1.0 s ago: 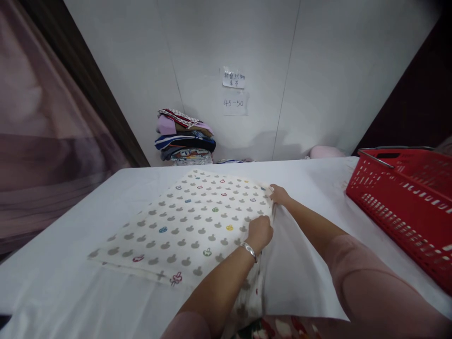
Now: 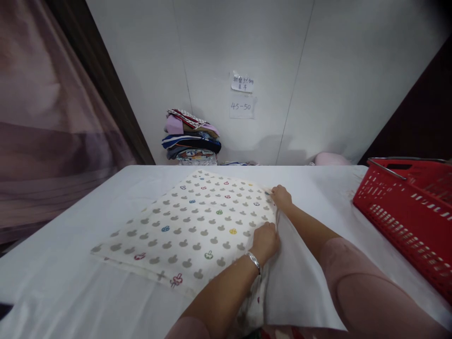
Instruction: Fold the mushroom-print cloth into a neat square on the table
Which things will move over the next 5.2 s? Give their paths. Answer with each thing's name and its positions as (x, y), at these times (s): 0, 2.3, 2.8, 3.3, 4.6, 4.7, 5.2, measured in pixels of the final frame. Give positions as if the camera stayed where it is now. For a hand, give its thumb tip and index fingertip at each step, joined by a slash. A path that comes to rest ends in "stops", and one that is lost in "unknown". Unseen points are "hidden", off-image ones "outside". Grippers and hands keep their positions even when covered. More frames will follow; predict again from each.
mushroom-print cloth: (203, 224) (233, 261) outside (240, 168) (251, 234) (250, 234) (249, 219)
left hand: (275, 235)/(274, 231) outside outside (155, 96)/(155, 96) (174, 315)/(189, 290) (171, 312)/(184, 287) (196, 258)/(193, 259)

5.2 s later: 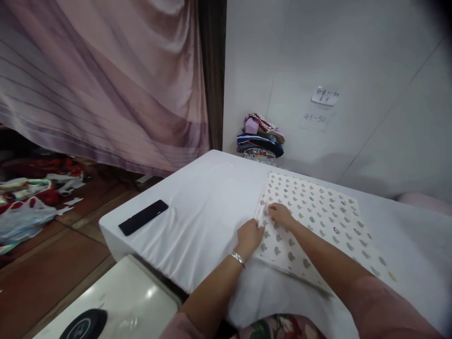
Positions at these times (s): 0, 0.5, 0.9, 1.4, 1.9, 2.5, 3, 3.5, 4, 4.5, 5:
mushroom-print cloth: (315, 218) (306, 211) (304, 209) (305, 203) (302, 197) (305, 198) (305, 197) (306, 205) (307, 210) (307, 213) (309, 220)
right hand: (269, 210)/(268, 212) (265, 201)/(266, 202) (263, 199)/(264, 203) (267, 187)/(269, 186) unknown

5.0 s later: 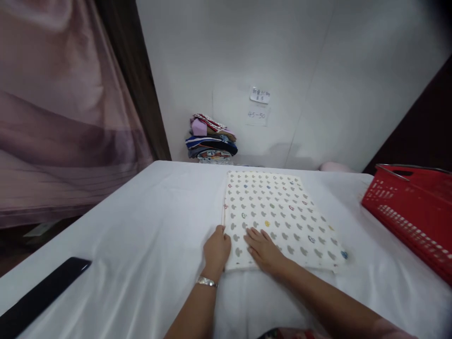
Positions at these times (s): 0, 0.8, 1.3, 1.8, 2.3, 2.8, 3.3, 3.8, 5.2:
mushroom-print cloth: (272, 210) (277, 212) (283, 212) (277, 212) stops
left hand: (223, 235)/(223, 230) (227, 231)/(223, 229) (256, 254)/(251, 252) (358, 267)/(351, 260) (350, 258)/(348, 261) (355, 250)/(354, 253) (358, 257)/(354, 253) (343, 244)/(347, 241) (344, 244)/(345, 247)
right hand: (249, 248)/(242, 237) (360, 269)/(347, 257) (357, 254)/(357, 257) (355, 250)/(358, 255) (354, 249)/(357, 254) (358, 250)/(360, 255) (360, 245)/(360, 253) (348, 255)/(356, 262) (353, 254)/(359, 259)

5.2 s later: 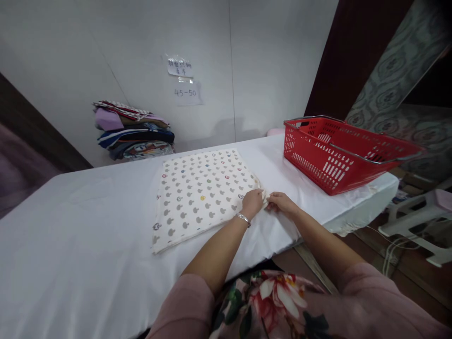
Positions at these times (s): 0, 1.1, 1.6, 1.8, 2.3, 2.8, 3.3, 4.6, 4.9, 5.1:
mushroom-print cloth: (206, 187) (205, 189) (208, 191) (208, 192) (206, 193) (206, 193) (208, 193) (193, 145) (152, 92) (185, 152)
left hand: (259, 193)/(263, 195) (262, 208)/(267, 203) (210, 231)/(220, 221) (176, 248)/(187, 233) (162, 246)/(160, 255) (151, 236)/(150, 239) (154, 246)/(150, 247) (134, 130)/(129, 127) (98, 84)/(88, 78) (137, 177)/(132, 175)
right hand: (266, 198)/(270, 200) (266, 198)/(267, 201) (269, 201)/(268, 193) (270, 203)/(268, 191) (269, 205)/(266, 200) stops

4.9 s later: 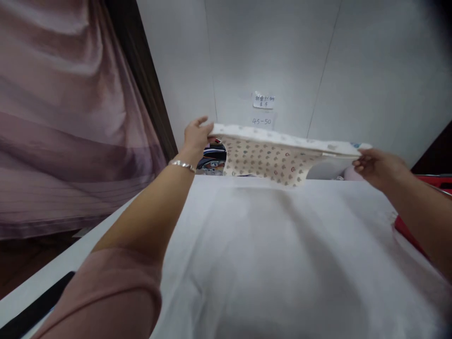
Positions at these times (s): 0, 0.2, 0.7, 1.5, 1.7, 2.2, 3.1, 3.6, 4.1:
mushroom-print cloth: (275, 153) (267, 200) (265, 234) (267, 241) (265, 240) (266, 233) stops
left hand: (213, 123)/(208, 118) (211, 203)/(208, 198) (191, 273)/(187, 258) (222, 267)/(222, 251) (245, 264)/(245, 247) (243, 265)/(246, 245) (244, 265)/(249, 243) stops
right hand: (361, 152)/(363, 158) (339, 224)/(342, 228) (349, 300)/(355, 309) (342, 288)/(351, 299) (332, 246)/(329, 247) (307, 200)/(304, 196) (307, 191)/(303, 188) (307, 188)/(305, 186) (289, 196)/(293, 192)

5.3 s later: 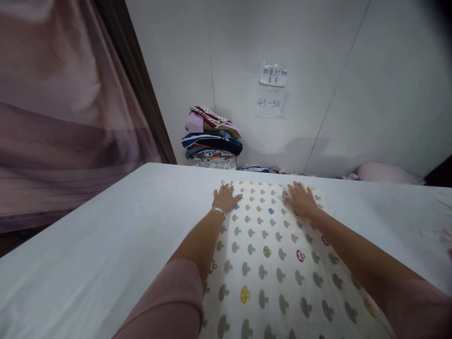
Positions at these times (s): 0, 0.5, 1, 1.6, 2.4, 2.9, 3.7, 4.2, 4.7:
mushroom-print cloth: (272, 252) (272, 252) (272, 252) (272, 252) (259, 251) (259, 253) stops
left hand: (241, 196)/(234, 187) (241, 196)/(233, 188) (222, 269)/(222, 243) outside outside outside outside outside outside
right hand: (284, 196)/(287, 187) (266, 198)/(268, 191) outside/(340, 308) outside outside outside outside outside outside

